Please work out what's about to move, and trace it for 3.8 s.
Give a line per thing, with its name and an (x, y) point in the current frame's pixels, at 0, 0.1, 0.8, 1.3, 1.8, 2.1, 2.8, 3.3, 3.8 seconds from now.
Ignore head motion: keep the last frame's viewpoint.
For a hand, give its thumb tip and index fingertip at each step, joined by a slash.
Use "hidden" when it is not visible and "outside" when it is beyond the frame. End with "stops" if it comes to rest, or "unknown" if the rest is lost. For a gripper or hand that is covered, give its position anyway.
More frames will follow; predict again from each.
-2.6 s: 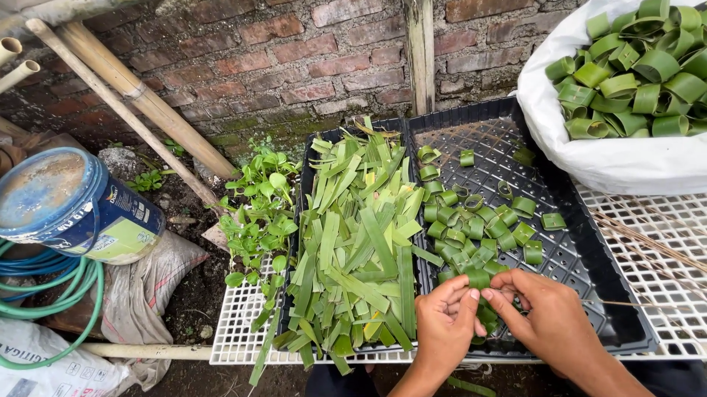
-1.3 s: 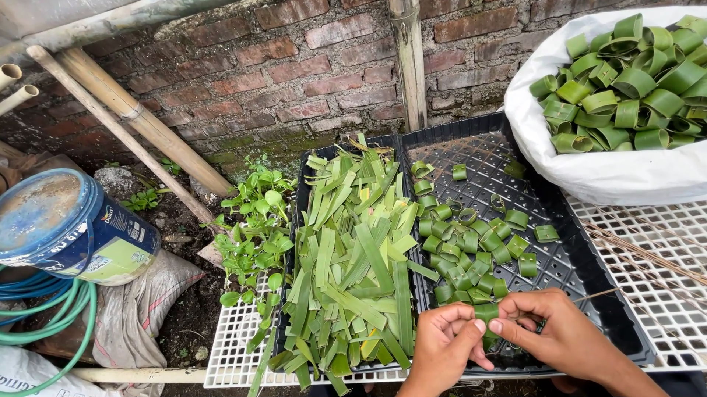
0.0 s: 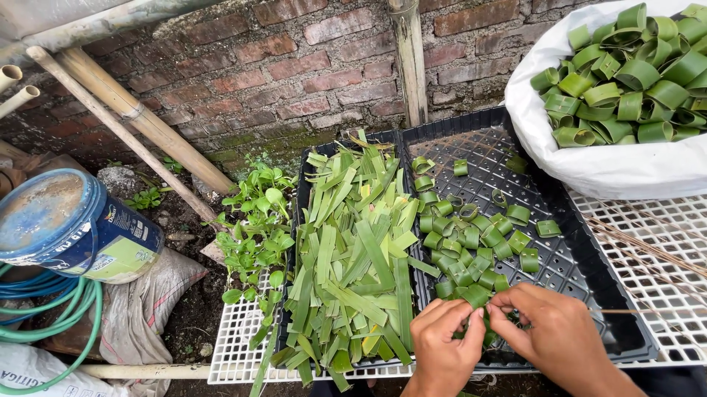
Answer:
green leaf strip ring: (476, 296) (474, 294) (466, 279) (472, 286) (476, 292) (481, 296) (480, 295) (473, 288) (472, 289)
thin brown stick: (613, 311) (604, 321) (616, 322) (618, 325) (613, 311) (603, 304) (613, 320) (643, 368) (620, 350)
left hand: (479, 308)/(484, 311) (478, 307)/(481, 313) (469, 290)/(472, 289) (474, 297)/(475, 297) (481, 304)/(480, 292) (481, 311)/(481, 304) (480, 312)/(479, 300) (478, 301)/(485, 303) (478, 301)/(483, 298)
right hand: (491, 310)/(499, 310) (490, 308)/(495, 308) (509, 287)/(508, 289) (499, 300)/(496, 295) (499, 309)/(496, 305) (496, 311)/(494, 312) (491, 311)/(492, 310) (490, 312)/(485, 301) (490, 306)/(489, 306)

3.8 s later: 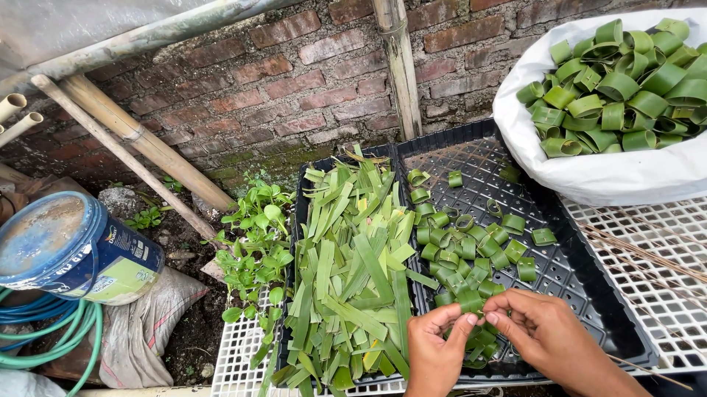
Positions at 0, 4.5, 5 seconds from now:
green leaf strip ring: (470, 301) (559, 268) (559, 268)
green leaf strip: (371, 266) (333, 267) (330, 265)
thin brown stick: (619, 360) (418, 233) (428, 234)
right hand: (489, 318)/(487, 318) (349, 254)/(340, 268) (334, 266)/(350, 272)

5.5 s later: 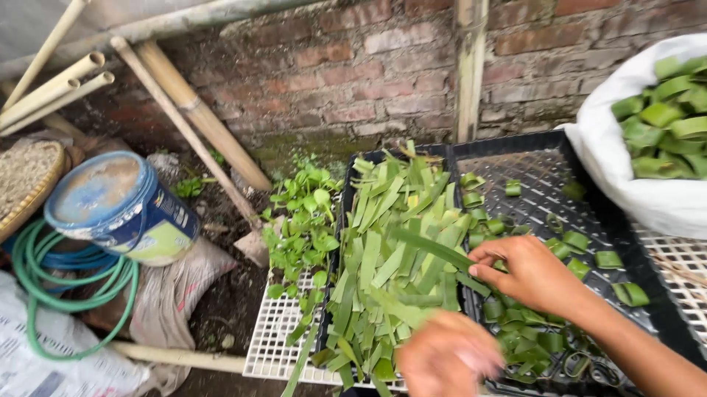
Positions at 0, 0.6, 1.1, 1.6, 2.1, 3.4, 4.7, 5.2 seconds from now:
green leaf strip: (440, 251) (547, 336) (506, 317) (506, 310) (525, 332) (524, 318) (512, 302) (516, 305)
left hand: (449, 324)/(455, 337) (540, 342)/(538, 323) (502, 306)/(491, 287) (502, 310)/(503, 297) (500, 316)/(521, 314) (520, 323)/(521, 325) (528, 316)/(526, 307) (530, 319)/(531, 312)
right hand: (472, 272)/(468, 262) (559, 311)/(545, 309) (541, 360)/(518, 350) (522, 335)/(520, 343) (522, 334)/(522, 352) (534, 333)/(523, 337) (550, 326)/(539, 300) (555, 333)/(543, 321)

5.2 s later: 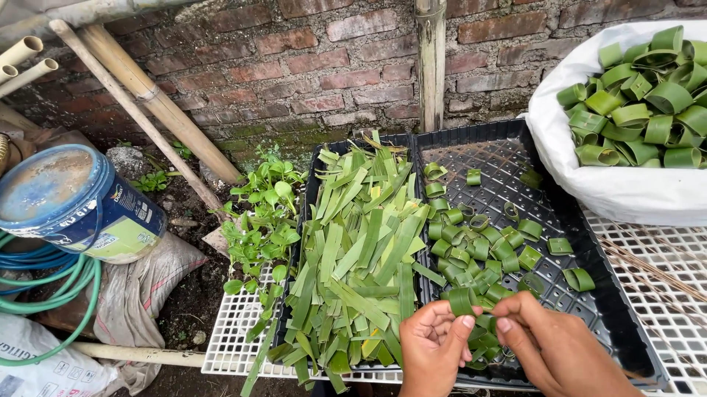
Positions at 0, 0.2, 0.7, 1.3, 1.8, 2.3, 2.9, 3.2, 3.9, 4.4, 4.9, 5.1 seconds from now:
green leaf strip: (461, 301) (463, 302) (463, 305) (470, 313) (472, 314) (467, 305) (468, 306) (474, 306) (476, 324) (473, 315) (477, 321) (474, 312)
thin brown stick: (632, 374) (619, 362) (623, 376) (612, 380) (614, 395) (600, 335) (598, 337) (598, 334) (594, 324) (604, 322) stops
left hand: (473, 316)/(475, 308) (475, 319)/(475, 305) (474, 320)/(475, 309) (469, 325)/(474, 321) (467, 325)/(477, 328) (468, 318)/(469, 303) (471, 321)/(474, 305) (474, 324)/(472, 310) (473, 332)/(474, 335) (468, 323)/(472, 326) (474, 328)/(478, 331) (474, 328)/(473, 324)
right hand: (498, 329)/(488, 316) (493, 332)/(481, 318) (493, 335)/(488, 325) (489, 340)/(483, 332) (491, 338)/(483, 326) (487, 322)/(484, 319) (485, 328)/(480, 310) (482, 325)/(481, 321) (479, 337)/(490, 348) (491, 332)/(483, 326) (487, 332)/(486, 341) (486, 328)/(483, 331)

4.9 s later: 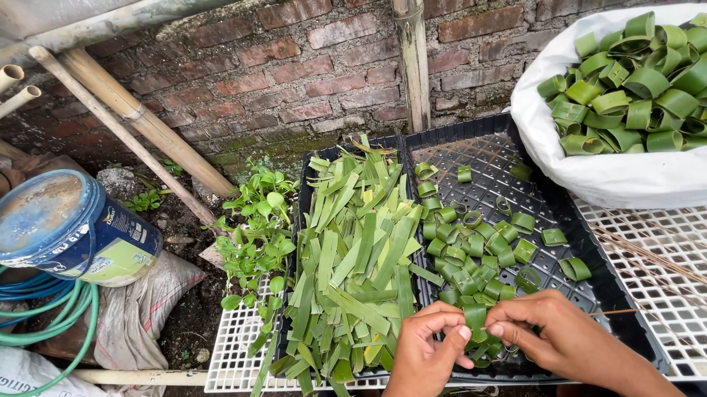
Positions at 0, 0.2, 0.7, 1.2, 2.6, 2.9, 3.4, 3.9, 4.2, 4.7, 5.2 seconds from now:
green leaf strip: (476, 319) (472, 310) (471, 310) (475, 330) (463, 302) (435, 281) hidden hidden hidden hidden hidden
green leaf strip: hidden hidden hidden hidden hidden hidden hidden (358, 239) (449, 274) (442, 305) (459, 313)
thin brown stick: (602, 313) (606, 311) (606, 334) (596, 304) (632, 341) hidden hidden hidden hidden hidden hidden
left hand: (473, 326)/(478, 329) (473, 326)/(472, 322) (477, 323)/(474, 322) (475, 335)/(474, 343) (469, 317)/(472, 314) (440, 298)/(442, 295) (402, 262)/(397, 246) (355, 259)/(354, 252) (461, 305)/(456, 308) (429, 292)/(424, 275) (441, 304)/(449, 294)
right hand: (486, 329)/(486, 338) (485, 325)/(483, 329) (486, 324)/(493, 323) (487, 337)/(481, 337) (487, 316)/(490, 322) (539, 272)/(526, 278) (530, 275)/(517, 270) (491, 310)/(489, 304) (472, 314)/(478, 303) (475, 342)/(451, 332) (467, 321)/(473, 341)

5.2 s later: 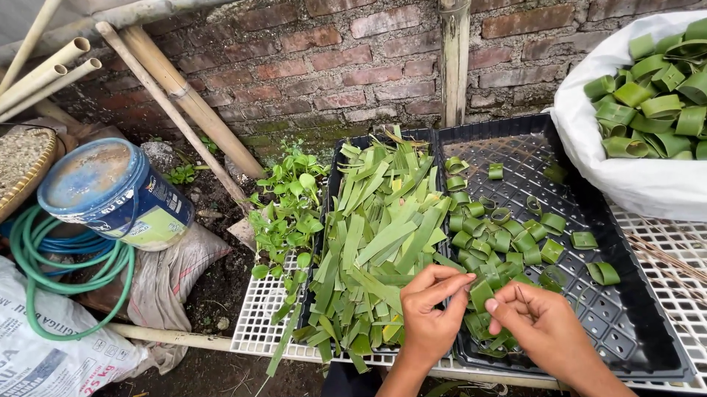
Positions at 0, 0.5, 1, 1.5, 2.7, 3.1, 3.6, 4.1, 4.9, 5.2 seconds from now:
green leaf strip: (482, 296) (488, 302) (490, 291) (485, 285) (485, 289) (493, 296) (490, 294) (494, 297) (489, 287) (493, 286)
thin brown stick: hidden hidden (546, 310) (543, 299) (636, 359) (625, 369) (632, 386) outside (630, 343) (626, 322)
left hand: (466, 283)/(475, 274) (467, 290)/(483, 291) (468, 289)/(470, 286) (483, 295)/(484, 299) (490, 299)/(484, 328) (487, 302)/(491, 315) (480, 301)/(490, 305) (483, 301)/(492, 308) (481, 299)/(486, 306) (488, 299)/(488, 321)
right hand: (488, 305)/(492, 325) (501, 306)/(493, 320) (502, 304)/(497, 311) (498, 307)/(494, 302) (516, 317)/(513, 309) (512, 318)/(509, 316) (503, 315)/(498, 308) (503, 315)/(509, 322) (502, 308)/(502, 304) (505, 305)/(504, 300)

